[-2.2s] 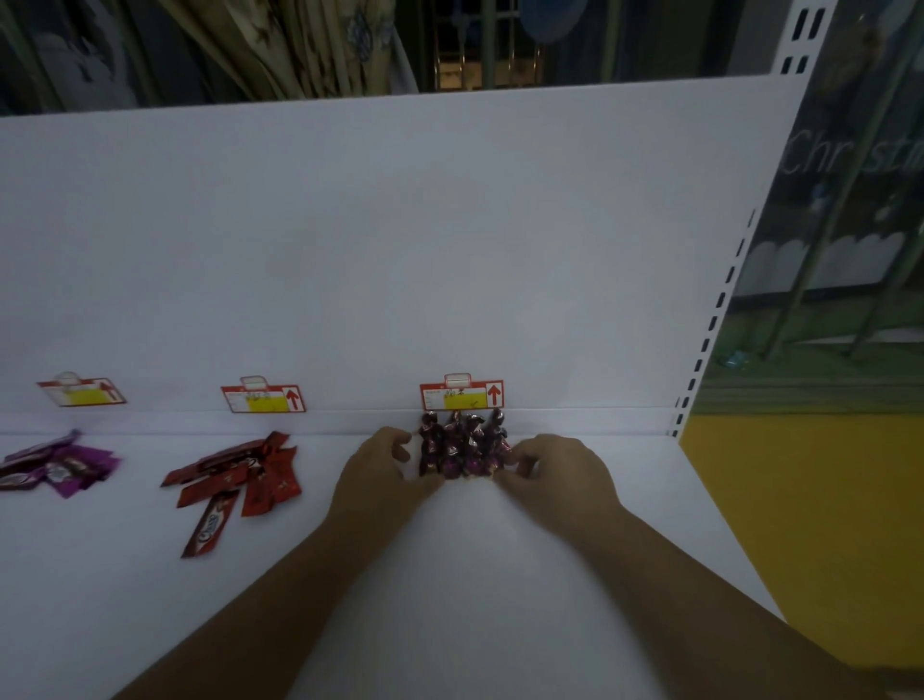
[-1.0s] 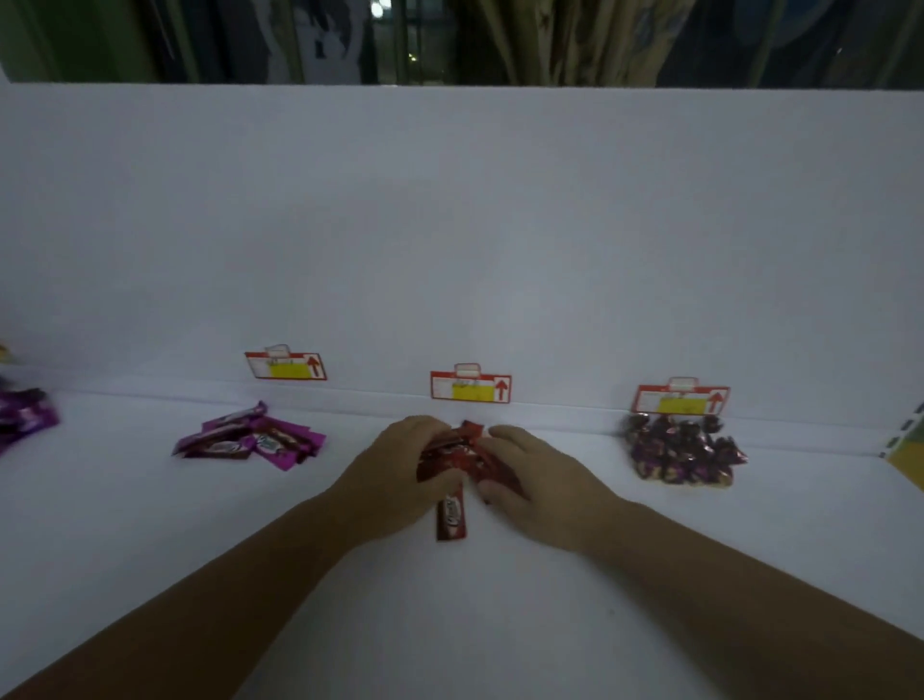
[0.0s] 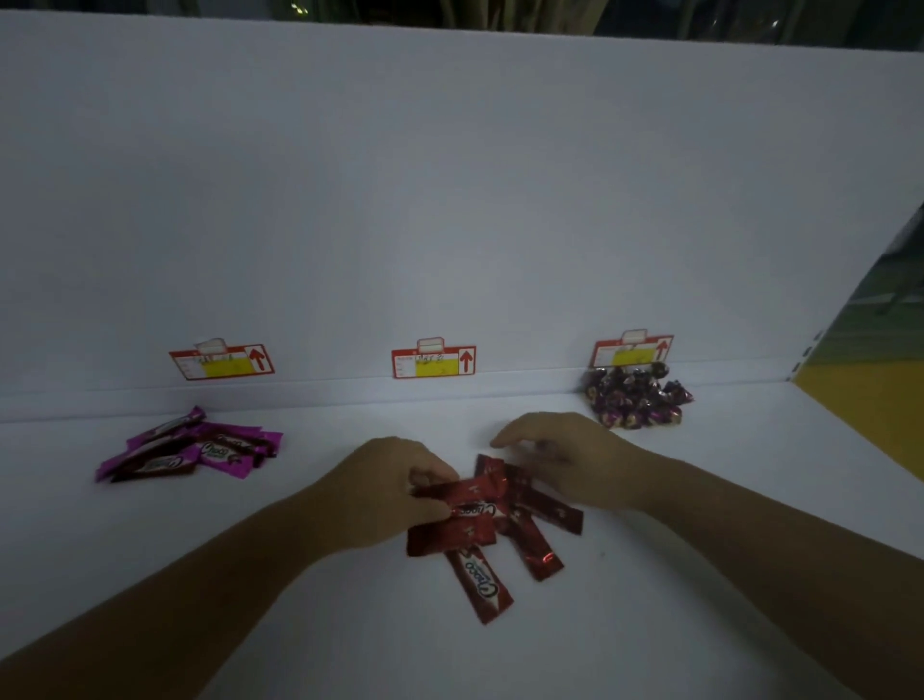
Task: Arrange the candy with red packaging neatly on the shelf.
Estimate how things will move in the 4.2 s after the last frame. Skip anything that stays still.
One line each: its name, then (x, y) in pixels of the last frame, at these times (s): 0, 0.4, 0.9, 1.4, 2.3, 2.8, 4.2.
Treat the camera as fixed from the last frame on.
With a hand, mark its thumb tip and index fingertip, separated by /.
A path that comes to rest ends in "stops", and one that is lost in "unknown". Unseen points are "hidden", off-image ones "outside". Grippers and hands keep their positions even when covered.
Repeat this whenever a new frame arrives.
red Choco candy bar: (455, 498) (431, 449) (399, 417) (422, 427) (417, 404) (411, 406) (410, 405)
red Choco candy bar: hidden (500, 471) (494, 439) (492, 417) (491, 419) (469, 403) (470, 403)
red Choco candy bar: hidden hidden (518, 483) (518, 483) (518, 483) (518, 483) (534, 469)
left hand: (452, 498)/(462, 473) (419, 433)/(428, 450) (377, 418)/(397, 413) (402, 415)/(406, 415) (434, 427)/(436, 398) (432, 429)/(428, 395) (505, 486)/(500, 472)
right hand: (517, 459)/(490, 443) (480, 485)/(473, 468) (499, 444)/(507, 436) (516, 422)/(507, 420) (502, 426)/(487, 423) (486, 415)/(474, 408) (523, 484)/(525, 469)

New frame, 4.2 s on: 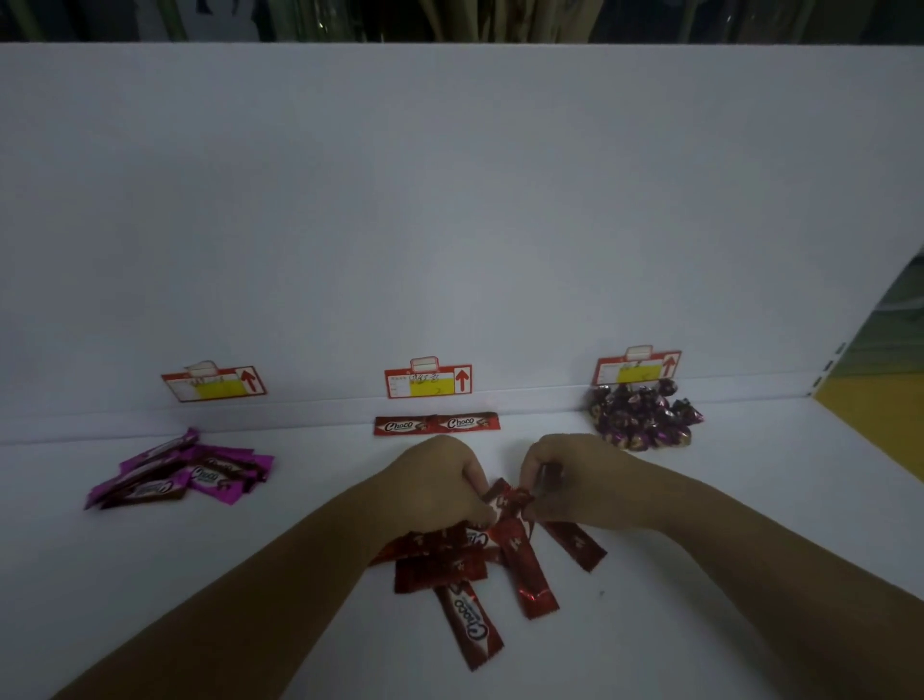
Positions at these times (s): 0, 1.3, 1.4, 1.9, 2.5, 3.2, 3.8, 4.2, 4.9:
red Choco candy bar: (491, 505) (418, 461) (416, 451) (410, 444) stops
red Choco candy bar: (531, 495) (476, 463) (475, 454) (470, 445) stops
red Choco candy bar: (527, 576) (527, 576) (527, 576) (527, 576) (527, 576) (527, 576) (540, 574) (554, 521) (471, 477)
red Choco candy bar: (576, 541) (576, 541) (576, 541) (576, 541) (576, 541) (576, 541) (603, 509) (614, 473) (547, 462)
left hand: (501, 514)/(496, 498) (416, 463)/(429, 434) (416, 463)/(428, 432) (416, 466)/(425, 429) (418, 467)/(426, 430) (430, 464)/(438, 439) (581, 570)/(526, 539) (552, 515)/(534, 526) (459, 469)/(473, 458)
right hand: (519, 511)/(522, 496) (487, 454)/(481, 455) (486, 446)/(482, 446) (488, 453)/(480, 449) (485, 447)/(469, 439) (512, 429)/(523, 439) (581, 477)/(579, 492) (604, 445)/(604, 445) (541, 435)/(529, 432)

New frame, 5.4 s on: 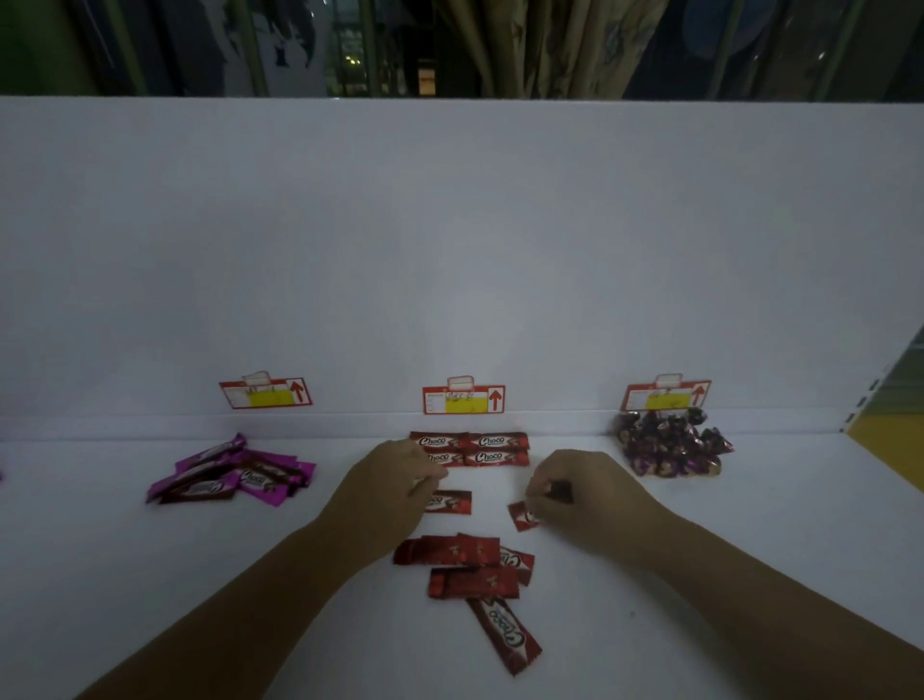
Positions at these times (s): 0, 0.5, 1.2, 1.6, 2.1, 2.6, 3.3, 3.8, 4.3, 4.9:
red Choco candy bar: (442, 502) (447, 475) (438, 474) stops
red Choco candy bar: (531, 512) (551, 504) (496, 474) stops
red Choco candy bar: (427, 550) (427, 550) (427, 550) (427, 550) (473, 613) (438, 544) (438, 522) (444, 498) stops
red Choco candy bar: (472, 550) (472, 550) (472, 550) (472, 550) (528, 598) (512, 533) (512, 517) (510, 500) (497, 499) (496, 496)
left hand: (435, 466)/(448, 457) (442, 486)/(458, 467) (436, 488)/(454, 467) (444, 513)/(456, 503) (509, 632)/(526, 591) (425, 529)/(446, 513) (429, 500)/(443, 488) (433, 524)/(444, 502) (445, 510)/(457, 477) (444, 513)/(453, 481)
right hand: (526, 500)/(527, 505) (541, 519)/(540, 513) (495, 487)/(486, 474) (490, 509)/(484, 502) (535, 622)/(519, 597) (526, 519)/(526, 536) (517, 508)/(520, 501) (509, 512)/(511, 501) (500, 507)/(491, 483) (509, 491)/(503, 480)

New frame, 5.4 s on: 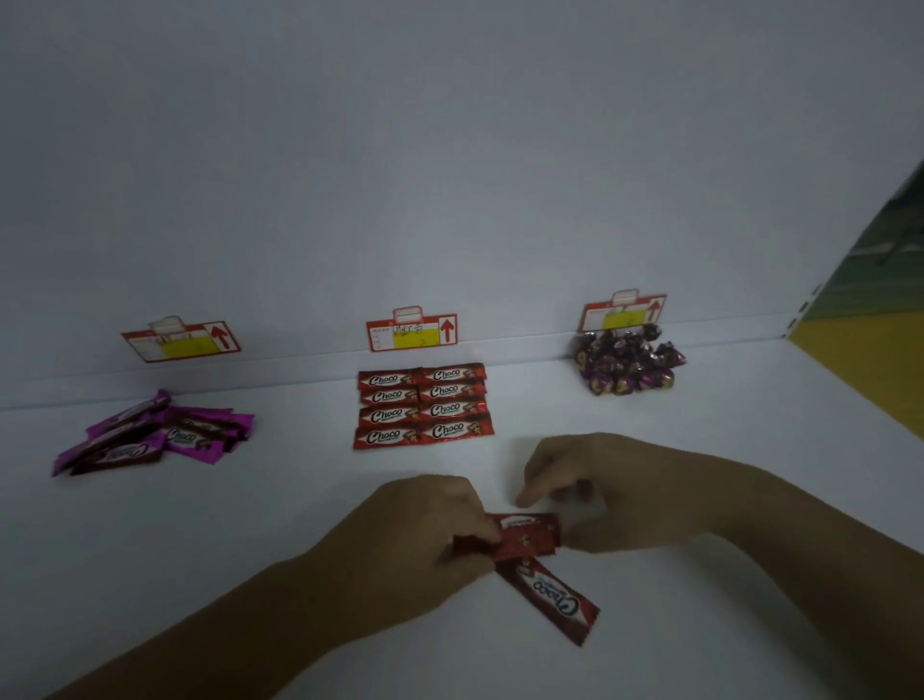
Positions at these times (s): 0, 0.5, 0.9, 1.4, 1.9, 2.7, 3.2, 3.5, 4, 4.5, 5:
red Choco candy bar: (505, 541) (423, 485) (396, 482) (402, 474) (395, 459) (390, 459) stops
red Choco candy bar: (525, 524) (499, 500) (486, 473) (494, 475) (484, 482) (456, 451) stops
red Choco candy bar: (550, 598) (550, 598) (550, 598) (550, 598) (550, 598) (550, 598) (546, 590) (472, 551) (433, 527) (400, 485) (395, 482)
left hand: (512, 536)/(521, 513) (403, 477)/(408, 478) (372, 458)/(379, 441) (396, 522)/(407, 504) (411, 491)/(417, 447) (404, 498)/(411, 467) (556, 588)/(570, 539) (461, 522)/(489, 503) (405, 596)/(410, 597) (354, 520)/(356, 512) (350, 486)/(365, 477)
right hand: (556, 539)/(514, 507) (516, 517)/(501, 499) (497, 488)/(478, 451) (516, 483)/(474, 471) (490, 490)/(487, 476) (464, 452)/(457, 431) (544, 506)/(541, 516) (499, 581)/(477, 574) (451, 508)/(433, 498) (435, 501)/(423, 498) (420, 488)/(418, 481)

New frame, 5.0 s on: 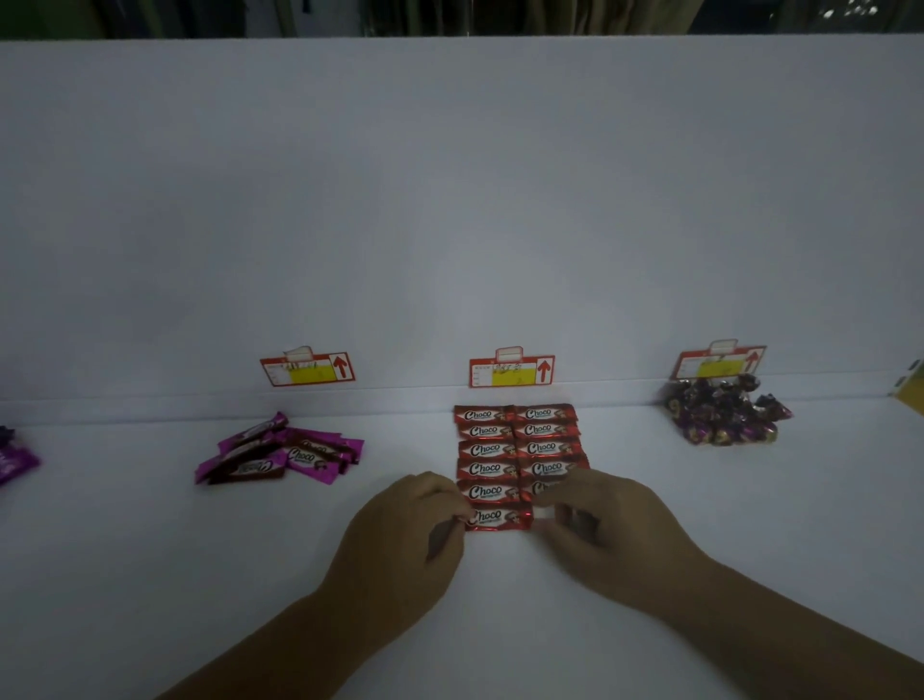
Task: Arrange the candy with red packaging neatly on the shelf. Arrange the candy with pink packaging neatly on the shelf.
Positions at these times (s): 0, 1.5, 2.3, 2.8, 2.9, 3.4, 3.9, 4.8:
red Choco candy bar: (495, 517) (393, 510) stops
pink Choco candy bar: hidden (247, 445) (227, 520) (243, 474) (246, 471) (256, 446) (267, 439) (270, 420)
pink Choco candy bar: hidden (283, 524) (302, 572) (293, 574) (295, 577) (334, 458) (340, 448) (328, 421)
pink Choco candy bar: hidden (271, 484) (290, 528) stops
pink Choco candy bar: hidden (229, 497) (186, 585) stops
left hand: (464, 516)/(472, 509) (242, 473)/(281, 436) (214, 525)/(202, 513) (222, 495)/(219, 477) (226, 494)/(232, 469) (249, 441)/(249, 436) (269, 448)/(286, 427) (278, 448)/(296, 409)
right hand: (532, 524)/(527, 517) (276, 523)/(282, 476) (279, 499)/(275, 480) (261, 597)/(283, 562) (267, 588)/(283, 559) (323, 455)/(327, 451) (337, 439)/(340, 449) (329, 442)/(327, 412)

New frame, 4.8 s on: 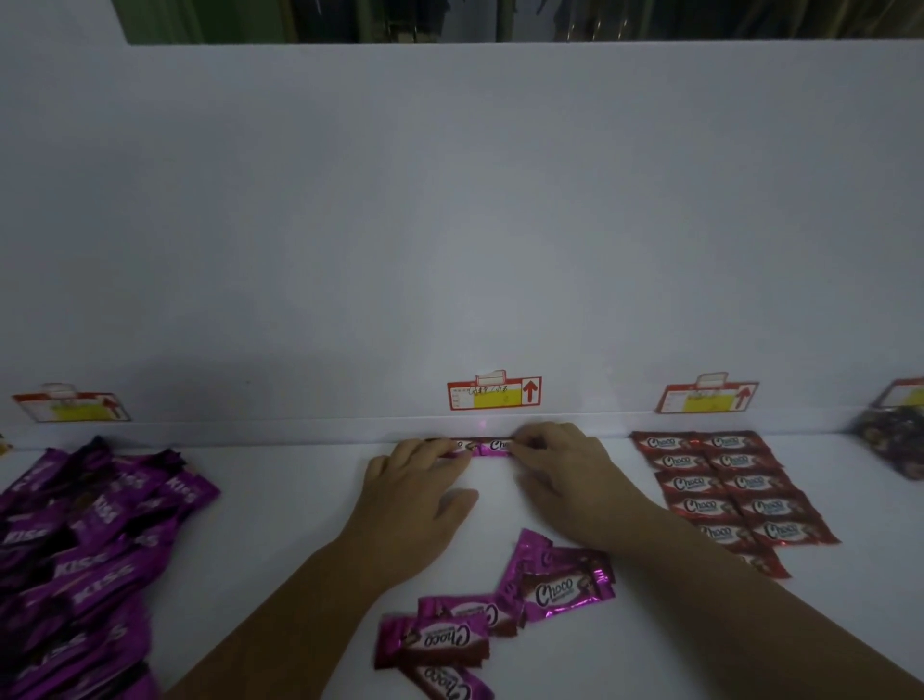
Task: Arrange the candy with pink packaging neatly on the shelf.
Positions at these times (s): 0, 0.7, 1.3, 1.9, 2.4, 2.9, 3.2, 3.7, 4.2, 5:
pink Choco candy bar: (579, 560) (536, 558) (569, 525) (484, 477) (464, 489) (456, 474) (452, 471) (452, 468) (454, 477) (454, 477)
pink Choco candy bar: (566, 590) (565, 592) (588, 440) (565, 451) (538, 488) (517, 470) (512, 470) (515, 468) (514, 480) (514, 480)
pink Choco candy bar: (523, 569) (523, 569) (523, 569) (523, 569) (523, 569) (523, 569) (523, 569) (523, 569) (531, 570) (544, 555)
left hand: (468, 478)/(472, 434) (520, 561)/(524, 533) (570, 520)/(552, 545) (472, 472)/(483, 474) (469, 485)/(464, 465) (459, 466)/(458, 459) (454, 464)/(456, 457) (458, 459)/(453, 436) (468, 604)/(474, 572) (440, 628)/(452, 592)
right hand: (515, 472)/(500, 437) (568, 604)/(574, 581) (589, 440)/(602, 437) (578, 459)/(574, 452) (542, 487)/(539, 480) (526, 477)/(521, 467) (523, 479)/(513, 467) (528, 473)/(521, 459) (529, 596)/(511, 571) (546, 538)/(507, 513)

